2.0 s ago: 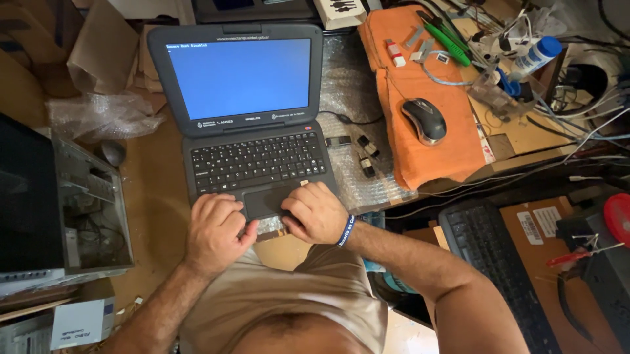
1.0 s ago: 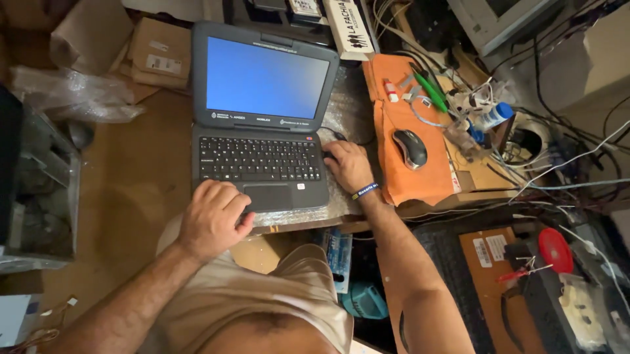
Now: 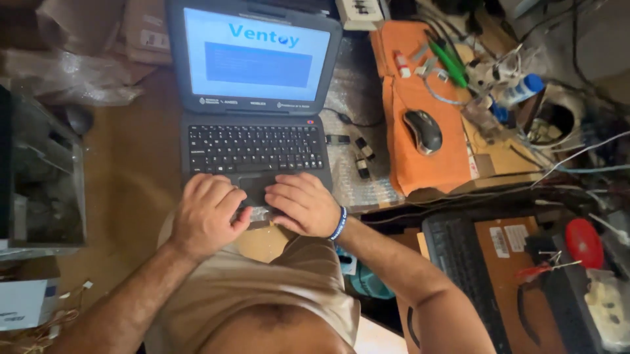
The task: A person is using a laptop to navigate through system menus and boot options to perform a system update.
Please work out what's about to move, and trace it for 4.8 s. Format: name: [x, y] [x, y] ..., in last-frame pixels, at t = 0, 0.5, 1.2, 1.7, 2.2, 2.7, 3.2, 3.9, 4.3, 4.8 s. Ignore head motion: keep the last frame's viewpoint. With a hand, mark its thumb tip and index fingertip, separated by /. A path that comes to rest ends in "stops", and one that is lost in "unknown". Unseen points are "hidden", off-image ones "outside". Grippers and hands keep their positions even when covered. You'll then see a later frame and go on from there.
left hand: [247, 205]/[243, 195] [253, 208]/[246, 201] [251, 209]/[245, 197] [251, 208]/[223, 178] [254, 211]/[233, 174] [253, 211]/[233, 173] [253, 211]/[234, 173] [258, 211]/[226, 164] stops
right hand: [271, 221]/[264, 198] [274, 217]/[265, 203] [277, 217]/[268, 198] [278, 215]/[269, 196] [293, 190]/[298, 154] [303, 173]/[323, 120] [302, 176]/[320, 119] [335, 146]/[333, 126] [334, 142]/[339, 135] [330, 159]/[320, 143]

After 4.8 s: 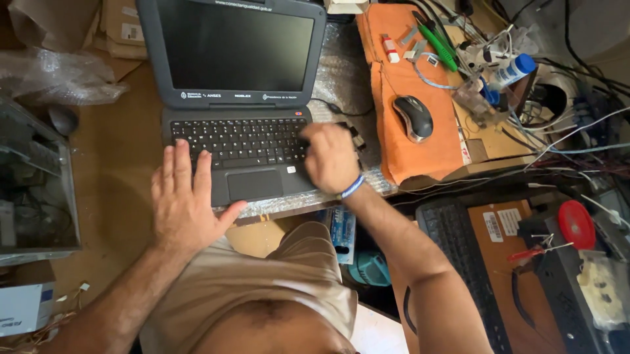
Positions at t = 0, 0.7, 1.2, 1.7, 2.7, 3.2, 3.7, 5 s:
left hand: [246, 202]/[205, 153] [243, 204]/[232, 185] stops
right hand: [312, 152]/[302, 136] [273, 212]/[255, 196] [273, 209]/[254, 195] [274, 212]/[251, 199] [274, 210]/[254, 197] stops

